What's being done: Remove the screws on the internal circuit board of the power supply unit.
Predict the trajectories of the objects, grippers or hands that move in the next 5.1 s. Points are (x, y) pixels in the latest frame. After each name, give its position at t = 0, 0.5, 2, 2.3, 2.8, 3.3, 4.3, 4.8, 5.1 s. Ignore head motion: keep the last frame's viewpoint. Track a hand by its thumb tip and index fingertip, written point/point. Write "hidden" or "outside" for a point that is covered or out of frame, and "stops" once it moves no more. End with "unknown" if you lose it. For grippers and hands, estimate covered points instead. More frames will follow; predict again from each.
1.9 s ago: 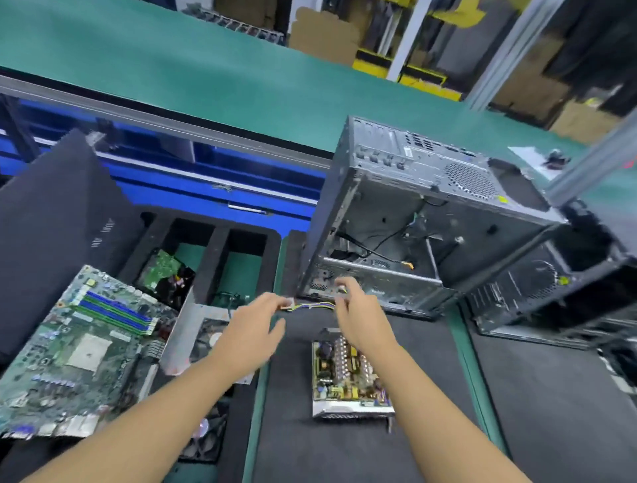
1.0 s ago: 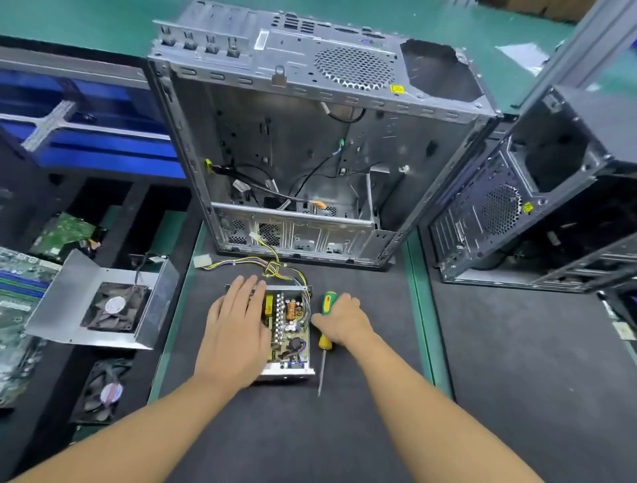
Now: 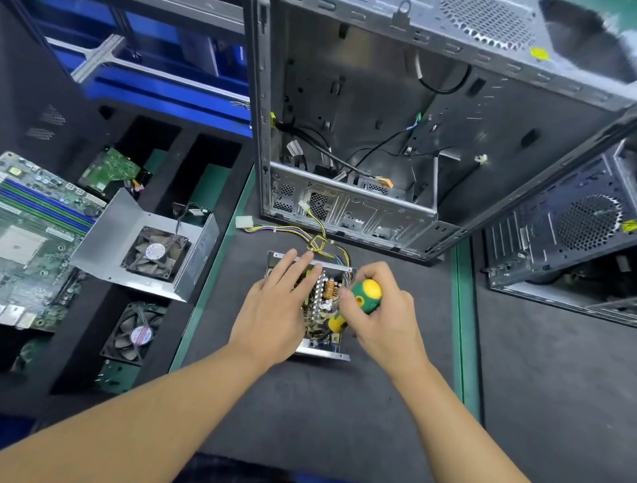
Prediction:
green and yellow screwdriver: (353, 307) (346, 315) (326, 324) (320, 331) (315, 331) (312, 333) (319, 338) (317, 334) (311, 338)
right hand: (339, 292)/(356, 290) (330, 309)/(344, 301) (343, 324)/(325, 307) (319, 305)/(334, 303) (321, 311)/(339, 310) (322, 315)/(324, 292) (326, 332)/(331, 315) (324, 333)/(327, 313) (318, 318)/(331, 316)

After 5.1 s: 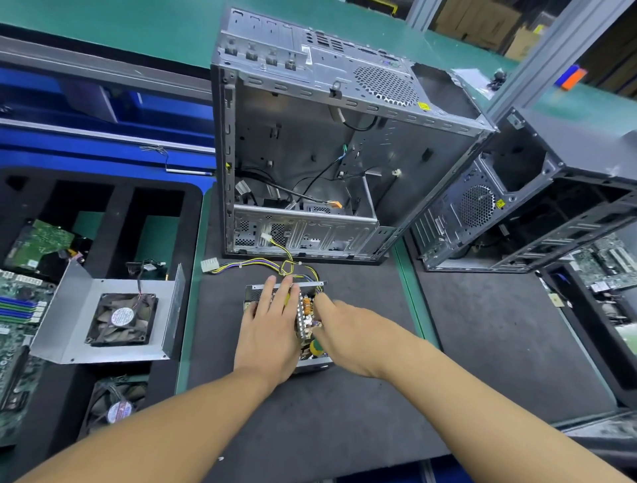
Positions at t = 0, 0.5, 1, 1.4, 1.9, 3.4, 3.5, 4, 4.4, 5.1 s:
green and yellow screwdriver: (317, 346) (317, 334) (320, 338) (323, 337) (318, 336) (314, 340) (318, 343) (320, 337) (312, 330) (317, 336)
left hand: (287, 330)/(294, 283) (286, 329)/(294, 283) (286, 328)/(294, 282) (287, 330)/(293, 282) (293, 328)/(292, 283) (294, 328)/(292, 284) (294, 327)/(292, 284) (299, 329)/(293, 284) (295, 329)/(293, 285) (279, 342)/(283, 333)
right hand: (315, 328)/(326, 323) (322, 334)/(318, 318) (322, 338)/(320, 320) (325, 334)/(322, 318) (313, 333)/(320, 316) (318, 330)/(316, 315) (320, 343)/(313, 319) (307, 334)/(316, 311) (307, 337)/(309, 320) (324, 326)/(316, 315)

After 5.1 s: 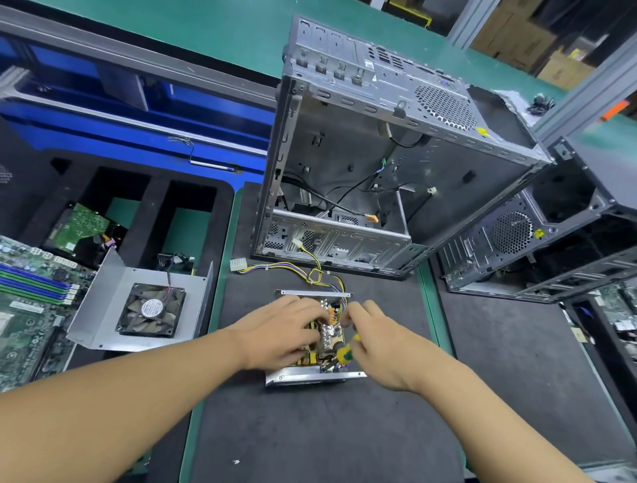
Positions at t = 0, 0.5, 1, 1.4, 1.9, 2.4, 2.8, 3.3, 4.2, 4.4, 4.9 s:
open power supply unit with circuit board and wires: (313, 339) (312, 338) (309, 338) (309, 337) (310, 337) (308, 337) (311, 338) (311, 339) (310, 338) (313, 344) (297, 348)
green and yellow screwdriver: (346, 351) (347, 347) (354, 355) (351, 352) (346, 357) (342, 358) (349, 362) (393, 356) (399, 350) (391, 339) (228, 293)
left hand: (303, 351)/(308, 342) (315, 368)/(309, 361) (324, 367)/(315, 362) (321, 351)/(315, 357) (312, 340)/(324, 347) (306, 352)/(314, 358) (321, 354)/(337, 349) (327, 353)/(322, 363) (335, 350)/(332, 358) (328, 333)/(325, 333) (132, 258)/(142, 253)
right hand: (354, 341)/(346, 329) (356, 348)/(344, 331) (349, 344)/(351, 334) (360, 351)/(348, 331) (341, 337)/(343, 336) (340, 339)/(348, 333) (348, 343)/(349, 333) (401, 335)/(400, 335) (402, 332)/(407, 329) (393, 314)/(401, 311) (224, 262)/(230, 259)

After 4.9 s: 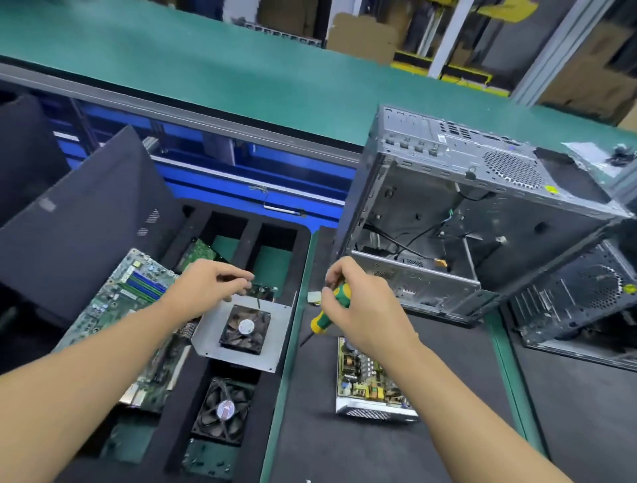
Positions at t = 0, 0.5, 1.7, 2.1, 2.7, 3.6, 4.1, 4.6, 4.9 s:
open power supply unit with circuit board and wires: (372, 380) (372, 380) (386, 372) (379, 371) (383, 369) (381, 370) stops
green and yellow screwdriver: (326, 315) (260, 323) (487, 363) (474, 371) (459, 373) (468, 370) stops
left hand: (246, 283)/(252, 280) (206, 370)/(217, 371) (416, 380)/(412, 348) (407, 385)/(418, 378) (403, 391)/(409, 384) (412, 393)/(414, 391) (412, 394)/(402, 401) stops
right hand: (324, 290)/(330, 287) (251, 299)/(257, 291) (486, 331)/(496, 341) (464, 349)/(473, 353) (444, 362)/(453, 359) (462, 356)/(468, 357) stops

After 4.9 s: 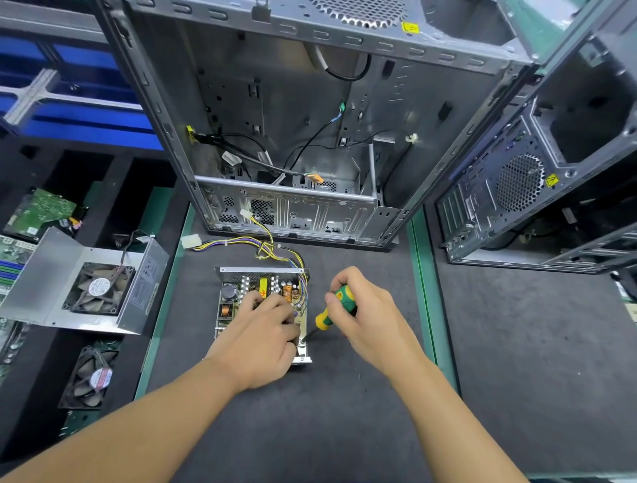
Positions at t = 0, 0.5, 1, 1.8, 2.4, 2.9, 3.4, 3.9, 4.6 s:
green and yellow screwdriver: (330, 313) (327, 315) (318, 321) (307, 326) (305, 328) (307, 326) (306, 324) (306, 326) (301, 321)
left hand: (289, 337)/(285, 347) (290, 338)/(294, 342) (289, 339)/(292, 346) (287, 340)/(292, 335) (284, 343)/(289, 320) (283, 340)/(289, 329) (283, 340)/(285, 332) (283, 339)/(284, 332) (282, 338)/(289, 323)
right hand: (328, 297)/(336, 298) (318, 301)/(330, 298) (303, 293)/(342, 292) (300, 329)/(308, 311) (285, 305)/(315, 295) (286, 305)/(309, 293) (287, 296)/(314, 286) (287, 296)/(307, 293) (288, 305)/(303, 291)

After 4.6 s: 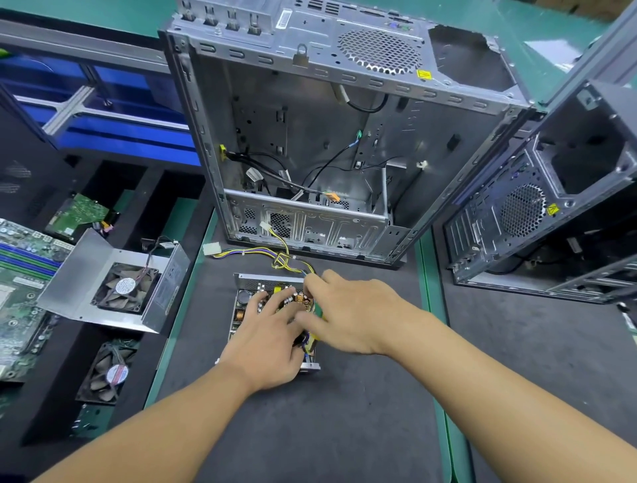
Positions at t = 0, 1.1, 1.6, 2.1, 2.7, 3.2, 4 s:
left hand: (293, 344)/(299, 332) (293, 345)/(294, 340) (294, 343)/(297, 333) (294, 343)/(299, 333) (294, 344)/(301, 340) stops
right hand: (303, 311)/(317, 299) (321, 316)/(310, 300) (313, 320)/(311, 302) (300, 303)/(312, 292) (318, 304)/(312, 293) (317, 314)/(310, 301) (316, 304)/(308, 291)

